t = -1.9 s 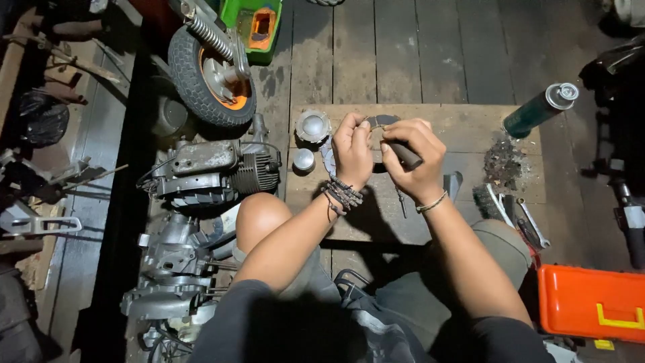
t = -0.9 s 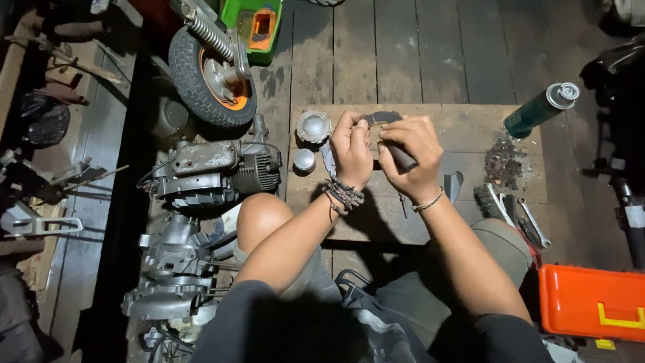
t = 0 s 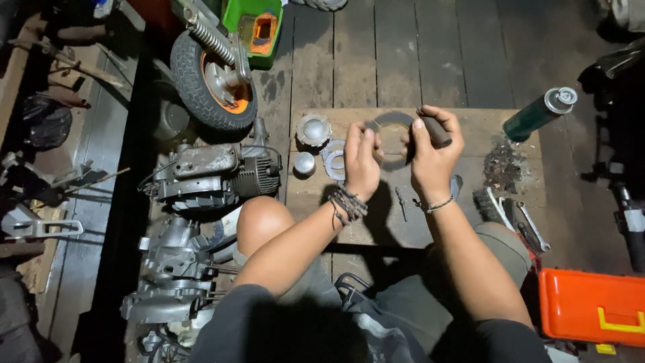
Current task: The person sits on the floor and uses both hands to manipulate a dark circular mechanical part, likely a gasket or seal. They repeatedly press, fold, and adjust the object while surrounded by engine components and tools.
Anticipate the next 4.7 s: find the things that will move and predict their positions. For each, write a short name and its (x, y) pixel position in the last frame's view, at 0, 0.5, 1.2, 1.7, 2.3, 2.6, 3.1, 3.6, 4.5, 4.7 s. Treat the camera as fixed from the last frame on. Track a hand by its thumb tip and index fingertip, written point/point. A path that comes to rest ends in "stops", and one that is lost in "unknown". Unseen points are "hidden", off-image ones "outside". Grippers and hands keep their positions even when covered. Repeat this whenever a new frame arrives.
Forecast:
dark-handled scraping tool: (433, 129) (429, 133) (408, 144) (405, 140) (421, 143) (412, 142) (405, 149) (405, 151) (401, 153) (398, 155)
left hand: (365, 127)/(371, 130) (383, 131)/(388, 143) (377, 126)/(382, 138) (375, 127)/(381, 139) (375, 130)/(380, 140) (373, 127)/(380, 138) (374, 125)/(382, 135) (374, 125)/(383, 136) (377, 130)/(387, 140) (371, 128)/(381, 136)
right hand: (423, 118)/(428, 111) (414, 119)/(416, 111) (389, 139)/(390, 119) (390, 138)/(401, 113) (409, 132)/(406, 119) (397, 136)/(398, 123) (393, 137)/(391, 131) (393, 140)/(389, 135) stops

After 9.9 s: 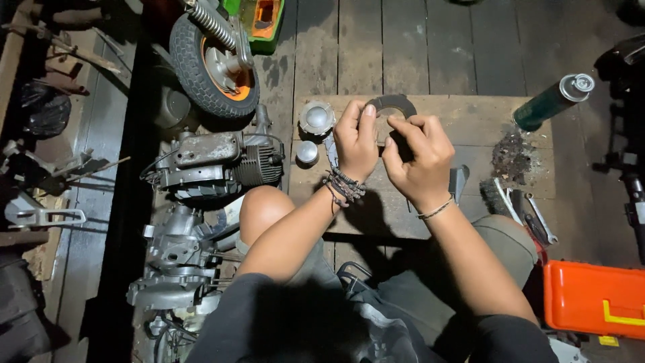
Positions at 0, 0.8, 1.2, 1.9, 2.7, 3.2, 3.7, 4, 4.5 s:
left hand: (367, 106)/(380, 118) (376, 113)/(386, 122) (376, 116)/(386, 125) (375, 116)/(386, 123) (372, 116)/(383, 126) (378, 117)/(386, 130) (379, 116)/(387, 128) (372, 115)/(383, 124) (373, 119)/(384, 127)

